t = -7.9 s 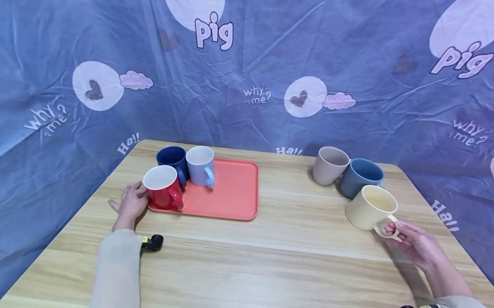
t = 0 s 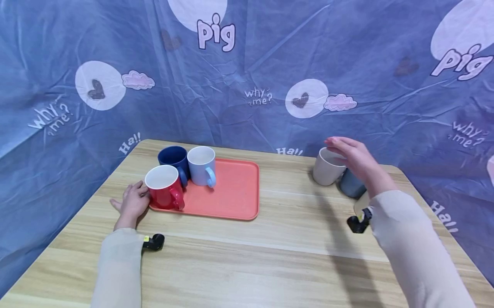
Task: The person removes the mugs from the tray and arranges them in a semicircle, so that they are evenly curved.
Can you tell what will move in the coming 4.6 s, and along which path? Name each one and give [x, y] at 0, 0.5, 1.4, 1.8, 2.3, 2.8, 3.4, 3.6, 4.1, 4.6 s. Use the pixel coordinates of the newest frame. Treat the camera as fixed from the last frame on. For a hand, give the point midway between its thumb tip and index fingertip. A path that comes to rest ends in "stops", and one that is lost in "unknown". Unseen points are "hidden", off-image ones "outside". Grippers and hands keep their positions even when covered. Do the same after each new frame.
red mug with white interior: [164, 187] [164, 187] [164, 187] [164, 187] [164, 186] [163, 186] [162, 186] [161, 186] [165, 182] [185, 173]
right hand: [335, 139] [274, 146] [195, 180] [182, 192] [172, 197] [171, 197] [172, 198] [174, 196] [180, 192] [203, 186]

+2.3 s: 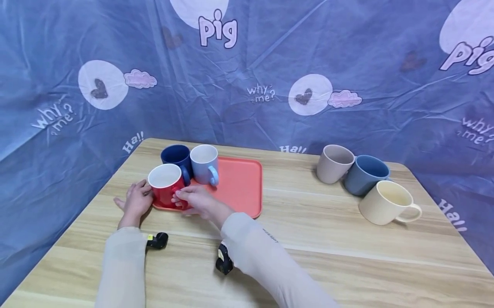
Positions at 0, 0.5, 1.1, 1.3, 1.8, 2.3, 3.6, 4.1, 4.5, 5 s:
red mug with white interior: [167, 185] [166, 185] [165, 185] [165, 185] [168, 181] [188, 173] [286, 176] [311, 189] [327, 203] [349, 214]
right hand: [175, 196] [174, 196] [175, 197] [177, 195] [183, 191] [205, 185] [309, 193] [335, 210] [355, 225] [381, 239]

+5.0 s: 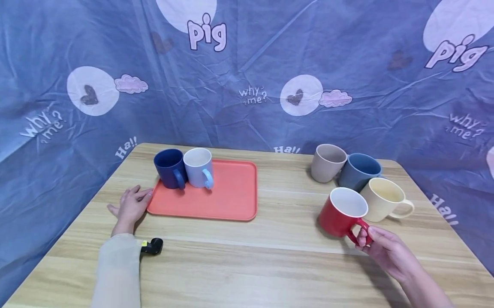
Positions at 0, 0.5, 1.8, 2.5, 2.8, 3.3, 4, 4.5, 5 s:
red mug with white interior: [343, 212] [365, 220] [380, 224] stops
right hand: [373, 236] [397, 246] [413, 252] [414, 252] [414, 252] [412, 251] [413, 251] [415, 251] [418, 252]

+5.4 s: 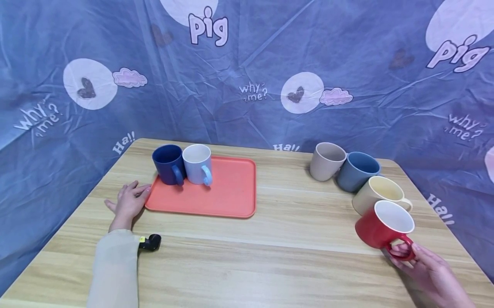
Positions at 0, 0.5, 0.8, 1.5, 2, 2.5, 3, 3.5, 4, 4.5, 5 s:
light blue mug with white interior: [198, 163] [198, 163] [198, 163] [198, 163] [198, 163] [198, 163] [198, 163] [198, 163] [198, 163] [200, 168] [205, 174]
right hand: [415, 248] [434, 230] [435, 206] [361, 156] [299, 151] [261, 154] [234, 160] [222, 165] [209, 170] [211, 175] [217, 180]

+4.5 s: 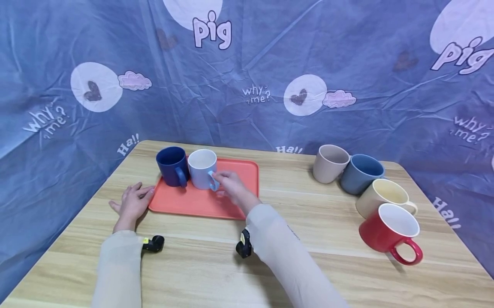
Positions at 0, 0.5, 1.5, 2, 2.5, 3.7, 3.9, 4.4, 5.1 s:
light blue mug with white interior: [203, 169] [208, 175] [216, 184] [224, 184] [241, 184] [310, 212] [321, 215] [341, 222] [355, 233]
right hand: [214, 176] [220, 182] [230, 191] [241, 193] [261, 196] [336, 230] [347, 236] [368, 244] [384, 252]

